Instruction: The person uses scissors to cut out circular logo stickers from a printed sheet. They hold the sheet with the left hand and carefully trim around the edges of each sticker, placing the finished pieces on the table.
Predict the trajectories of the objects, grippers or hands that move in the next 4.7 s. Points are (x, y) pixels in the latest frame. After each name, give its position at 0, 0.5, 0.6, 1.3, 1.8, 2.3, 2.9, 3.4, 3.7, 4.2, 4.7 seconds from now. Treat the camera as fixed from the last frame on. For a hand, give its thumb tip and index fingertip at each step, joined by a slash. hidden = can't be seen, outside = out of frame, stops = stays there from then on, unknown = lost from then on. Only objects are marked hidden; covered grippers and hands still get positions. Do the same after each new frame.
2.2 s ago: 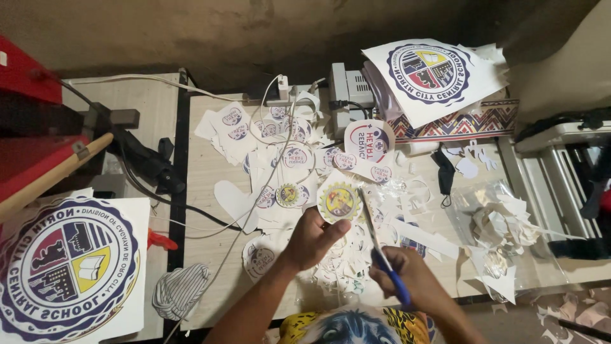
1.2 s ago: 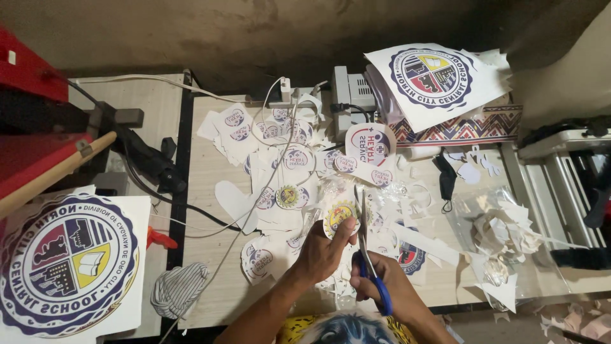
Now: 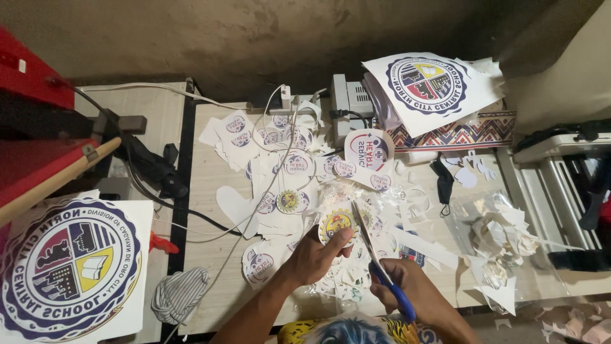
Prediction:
blue-handled scissors: (375, 263) (384, 267) (385, 267) (370, 266) (360, 265) (361, 262) (371, 266) (378, 269) (382, 273) (387, 276) (384, 281)
round yellow logo sticker: (337, 226) (336, 230) (336, 230) (333, 211) (334, 225) (335, 228) (334, 232) (332, 237) (332, 240) (332, 244) (330, 248)
left hand: (347, 230)/(348, 246) (345, 235)/(343, 252) (344, 236)/(341, 253) (343, 235)/(341, 248) (339, 227)/(340, 248) (340, 231)/(339, 252) (340, 235)/(338, 254) (340, 242)/(333, 259) (338, 244)/(336, 257) (339, 249)/(336, 262) (337, 253)/(334, 264)
right hand: (370, 289)/(374, 288) (383, 292)/(396, 293) (384, 293)/(398, 294) (361, 291)/(371, 295) (346, 291)/(353, 290) (351, 287)/(357, 289) (365, 293)/(374, 294) (377, 296)/(390, 298) (382, 299)/(396, 299) (389, 302)/(404, 302) (388, 308)/(402, 306)

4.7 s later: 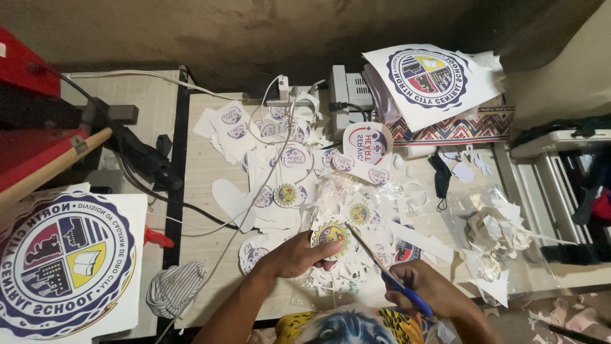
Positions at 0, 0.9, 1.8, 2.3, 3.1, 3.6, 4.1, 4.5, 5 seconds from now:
blue-handled scissors: (384, 272) (372, 246) (380, 256) (377, 256) (321, 241) (317, 244) (324, 237) (379, 238) (387, 237)
round yellow logo sticker: (330, 240) (340, 262) (283, 199) (281, 198) hidden hidden hidden (283, 212) (288, 208)
left hand: (338, 245)/(334, 256) (335, 257)/(332, 254) (289, 204)/(284, 180) (287, 201)/(282, 186) (316, 231)/(328, 231) (319, 225)/(333, 227) (316, 231)/(323, 224) (282, 204)/(281, 198) (292, 201)/(288, 187)
right hand: (387, 299)/(401, 298) (356, 263)/(360, 259) (368, 268)/(370, 269) (365, 268)/(370, 269) (331, 260)/(336, 223) (334, 266)/(337, 236) (334, 261)/(338, 223) (364, 246)/(373, 241) (372, 247)/(378, 247)

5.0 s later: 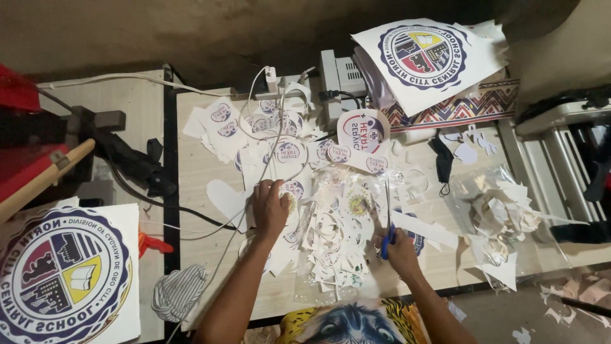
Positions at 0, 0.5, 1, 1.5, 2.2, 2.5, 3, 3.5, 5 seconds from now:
blue-handled scissors: (390, 226) (388, 229) (391, 228) (398, 219) (378, 221) (354, 259) (354, 255) (359, 256) (365, 262)
yellow logo sticker on white paper: (358, 204) (360, 204) (363, 204) (361, 217) (332, 219) (324, 211) (331, 221) (332, 224) (334, 227)
left hand: (289, 197)/(284, 182) (360, 220)/(369, 207) (362, 214)/(362, 213) (355, 230)/(356, 225) (340, 226)/(344, 228) (328, 216)/(336, 217) (335, 226)/(340, 225) (337, 230)/(343, 233) (340, 234)/(345, 238)
right hand: (376, 237)/(381, 236) (378, 238)/(384, 238) (379, 238)/(388, 238) (383, 223)/(378, 225) (358, 241)/(362, 235) (341, 288)/(348, 280) (340, 287)/(346, 279) (351, 287)/(352, 284) (356, 290)/(361, 292)

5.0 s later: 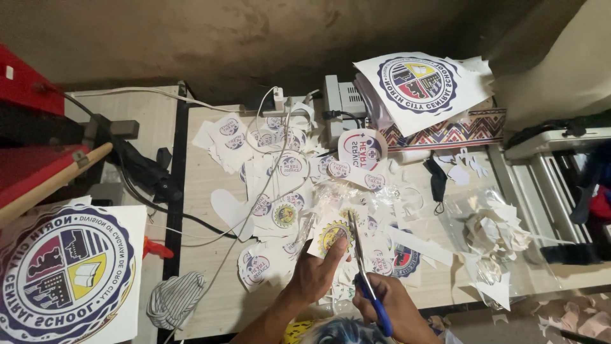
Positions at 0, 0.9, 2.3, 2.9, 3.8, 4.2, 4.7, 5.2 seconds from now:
blue-handled scissors: (363, 273) (374, 277) (355, 275) (362, 270) (374, 274) (380, 276) (377, 280) (361, 278)
yellow logo sticker on white paper: (334, 238) (326, 236) (329, 229) (337, 238) (340, 241) (338, 245) (332, 245) (325, 229)
left hand: (341, 241)/(346, 247) (332, 242)/(337, 239) (335, 229)/(338, 243) (342, 256)/(349, 239) (342, 256)/(346, 242) (345, 249)/(342, 252) (338, 254)/(337, 241) (341, 236)/(345, 236)
right hand: (354, 300)/(359, 302) (373, 307)/(382, 304) (343, 301)/(350, 300) (350, 300)/(354, 294) (365, 300)/(370, 301) (379, 304)/(389, 305) (378, 308)/(390, 308) (351, 299)/(358, 303)

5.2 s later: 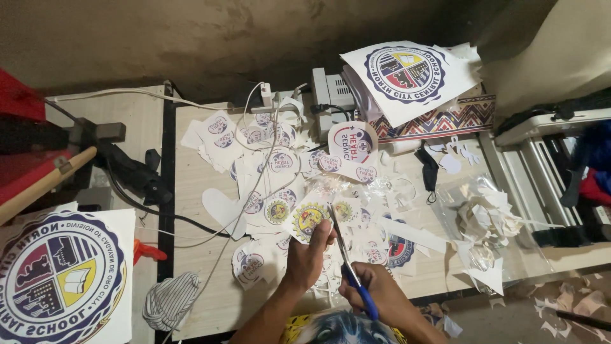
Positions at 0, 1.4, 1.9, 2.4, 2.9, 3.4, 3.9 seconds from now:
blue-handled scissors: (348, 267) (348, 263) (352, 263) (356, 265) (364, 268) (350, 265) (350, 260)
yellow logo sticker on white paper: (310, 220) (318, 230) (314, 231) (313, 232) (315, 233) (316, 220) (324, 228)
left hand: (327, 226)/(331, 227) (329, 232)/(332, 244) (324, 233)/(327, 247) (322, 236)/(325, 252) (326, 240)/(336, 252) (335, 228)/(340, 237) (334, 230)/(338, 241)
right hand: (339, 288)/(346, 292) (339, 290)/(344, 289) (345, 289)/(352, 291) (354, 293)/(363, 294) (364, 294)/(379, 296) (343, 289)/(348, 292) (339, 287)/(344, 285)

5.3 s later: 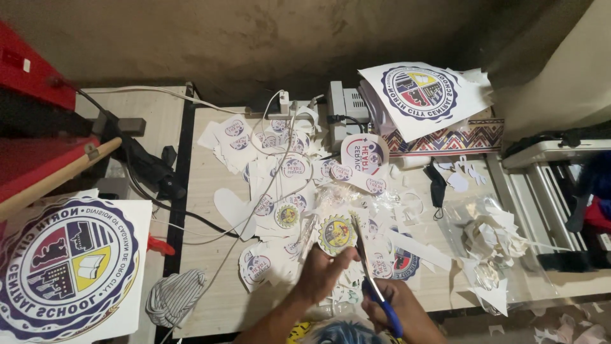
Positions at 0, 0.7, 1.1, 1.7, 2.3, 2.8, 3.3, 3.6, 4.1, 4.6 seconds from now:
blue-handled scissors: (369, 277) (362, 281) (370, 274) (365, 267) (374, 273) (385, 279) (392, 275) (386, 248) (393, 242) (363, 274)
yellow logo sticker on white paper: (337, 234) (339, 232) (333, 233) (335, 239) (337, 244) (339, 249) (336, 252) (354, 275) (346, 257) (338, 241)
left hand: (351, 249)/(355, 256) (347, 233)/(353, 251) (340, 235)/(347, 248) (346, 244)/(346, 257) (346, 248)/(348, 259) (348, 257)/(360, 261) (345, 264)/(348, 270) (362, 290)/(351, 292) (361, 258)/(355, 247) (348, 238)/(343, 232)
right hand: (362, 306)/(369, 308) (353, 307)/(357, 311) (357, 298)/(360, 299) (357, 300)/(359, 294) (371, 304)/(382, 303) (386, 312)/(400, 310) (390, 308)/(392, 300) (367, 269)/(371, 262) (364, 254)/(370, 250) (351, 303)/(354, 296)

